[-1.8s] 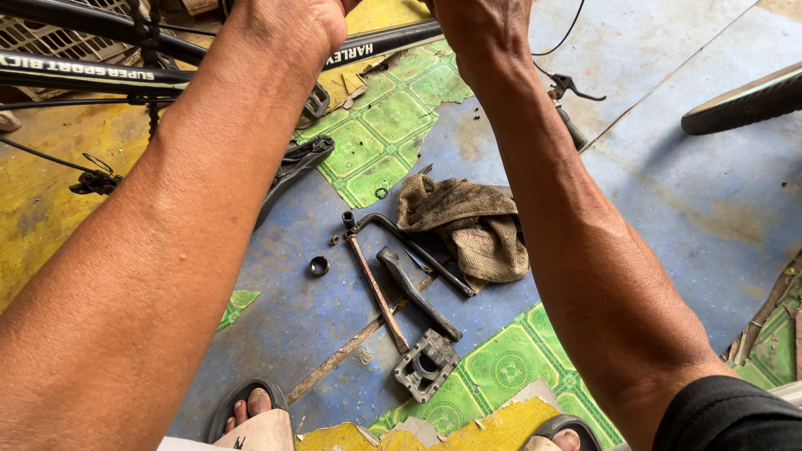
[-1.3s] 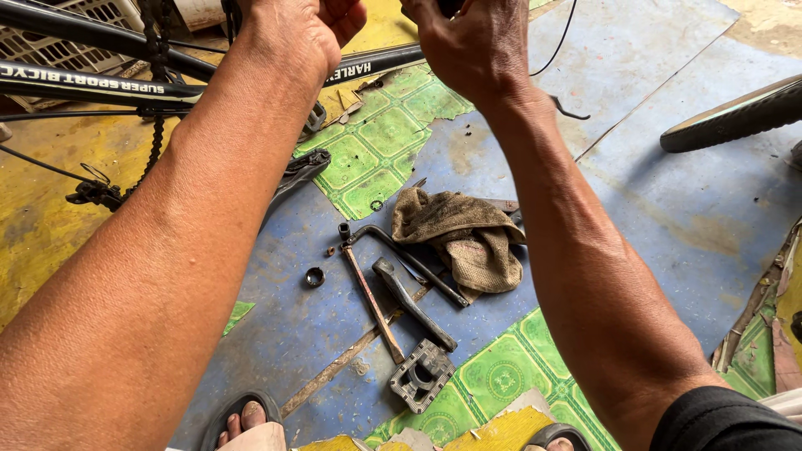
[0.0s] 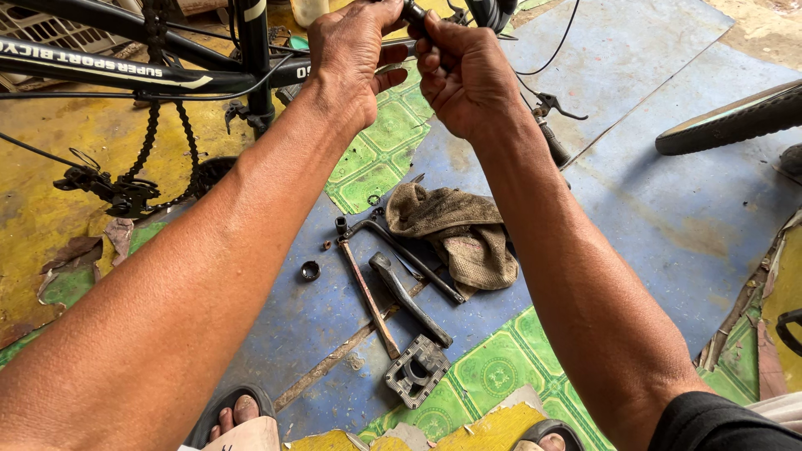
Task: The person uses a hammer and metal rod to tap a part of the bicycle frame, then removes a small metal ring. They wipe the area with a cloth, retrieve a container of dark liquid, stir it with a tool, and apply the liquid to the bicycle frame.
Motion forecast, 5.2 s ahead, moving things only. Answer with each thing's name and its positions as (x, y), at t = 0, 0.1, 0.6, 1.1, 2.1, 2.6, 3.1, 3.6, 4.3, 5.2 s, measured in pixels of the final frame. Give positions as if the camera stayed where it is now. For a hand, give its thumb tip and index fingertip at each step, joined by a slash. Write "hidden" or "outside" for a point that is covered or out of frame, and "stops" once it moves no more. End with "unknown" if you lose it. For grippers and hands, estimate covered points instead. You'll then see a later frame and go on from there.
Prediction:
dark metal axle spindle: (411, 15) (412, 22) (376, 89) (401, 146) (402, 155) (405, 158) (404, 164) (397, 166) hidden (383, 151)
dirty brown rag: (456, 232) (456, 232) (456, 232) (458, 226) (424, 215) (422, 221) (420, 225) (435, 214) (416, 233) (412, 229)
left hand: (394, 7)/(396, 7) (392, 9)/(393, 8) (387, 95)/(386, 106) (412, 150)/(401, 155) (415, 160)/(400, 166) (416, 160)/(407, 166) (411, 164)/(409, 172) (395, 162)/(405, 171) (409, 167)/(399, 183) (378, 142)/(390, 153)
right hand: (435, 17)/(430, 30) (430, 22)/(425, 38) (452, 151)/(455, 162) (489, 180)/(487, 172) (442, 128)/(436, 134) (426, 131)/(417, 140) (425, 140)/(419, 147) (475, 126)/(467, 127) (412, 143)/(411, 154) (431, 145)/(424, 150)

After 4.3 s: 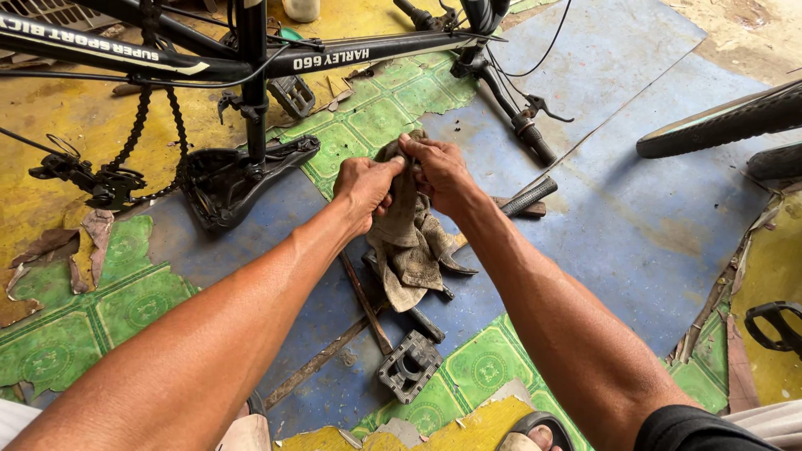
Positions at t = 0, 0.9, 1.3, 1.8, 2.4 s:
dark metal axle spindle: hidden (374, 144) (373, 192) (381, 203) (369, 229)
left hand: (400, 162)/(390, 177) (368, 135)/(381, 147) (380, 182)/(376, 187) (384, 207)/(371, 214) (376, 162)/(368, 171)
right hand: (403, 137)/(401, 148) (422, 140)/(415, 144) (424, 188)/(428, 184) (426, 188)/(430, 174) (395, 139)/(397, 127)

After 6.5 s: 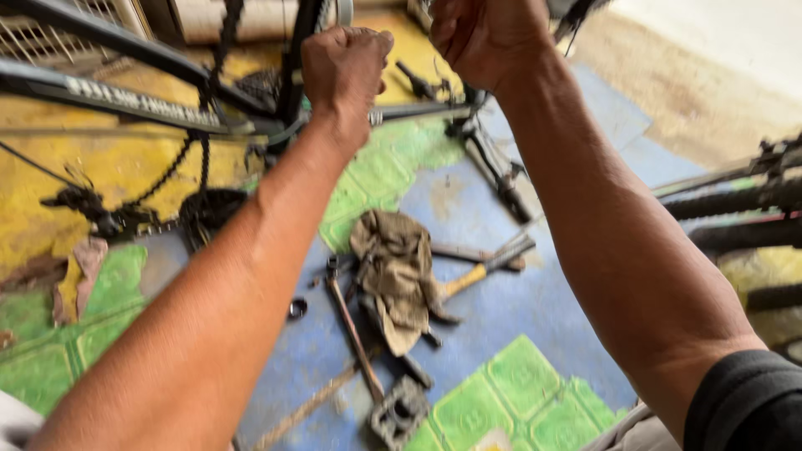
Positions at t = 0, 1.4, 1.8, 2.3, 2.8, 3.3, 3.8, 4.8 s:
left hand: (387, 39)/(385, 55) (378, 239)/(367, 242) (408, 211)/(398, 209) (559, 6)/(525, 42) outside unknown
right hand: outside (430, 238)/(435, 236) (445, 218)/(447, 219) (615, 23)/(597, 51) outside outside outside outside

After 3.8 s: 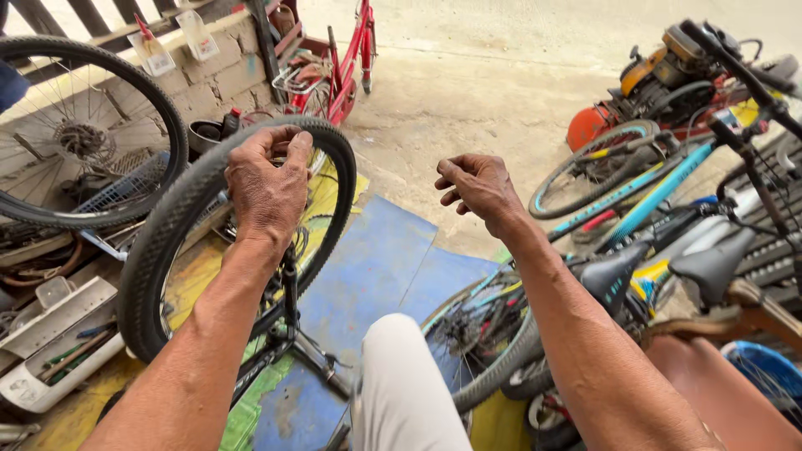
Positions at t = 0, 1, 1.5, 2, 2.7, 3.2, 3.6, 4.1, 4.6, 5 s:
left hand: (304, 133)/(298, 133) outside outside outside outside/(317, 17) (305, 32)/(307, 50) (283, 75)/(288, 90) (270, 119)/(272, 129) (276, 162)/(272, 169) (281, 171)/(274, 176)
right hand: (443, 163)/(440, 174) (407, 3)/(406, 17) outside outside outside outside/(302, 7) (290, 22)/(290, 35) (260, 25)/(258, 29) (245, 45)/(244, 46) (242, 50)/(240, 50)

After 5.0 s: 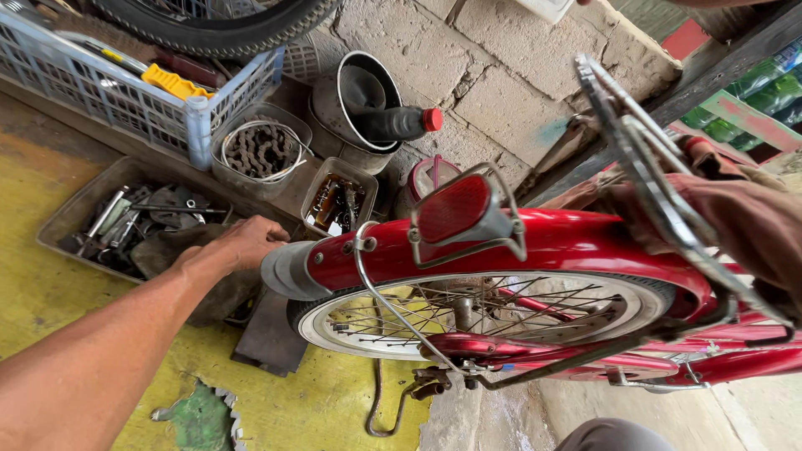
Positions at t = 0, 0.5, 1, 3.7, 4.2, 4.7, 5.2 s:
grimy clear plastic cup: hidden hidden hidden (262, 209) (253, 205) (238, 207) (242, 209)
left hand: (295, 247)/(287, 236) (314, 271)/(316, 240) (313, 259)/(311, 231) (252, 239)/(251, 246) (239, 243)/(231, 248) (230, 247)/(234, 246) (230, 254)/(238, 251)
right hand: (541, 27)/(540, 39) (530, 41)/(529, 51) (529, 62)/(526, 67) (493, 61)/(469, 56) (396, 140)/(399, 139) (431, 229)/(414, 227) (447, 221)/(402, 212)

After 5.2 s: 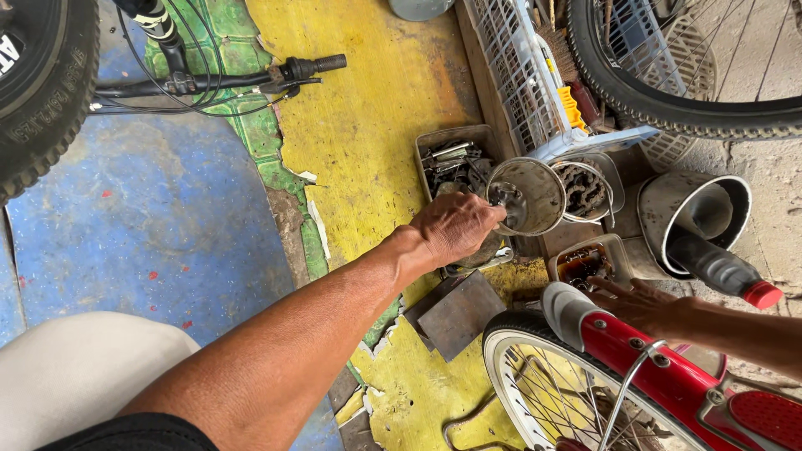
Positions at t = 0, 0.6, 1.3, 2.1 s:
grimy clear plastic cup: (524, 197) (526, 202) (565, 246) hidden
left hand: (485, 220)/(489, 221) (487, 226)/(493, 226) (510, 291)/(519, 288) unknown
right hand: (629, 339)/(591, 295) (611, 330)/(588, 303) outside unknown

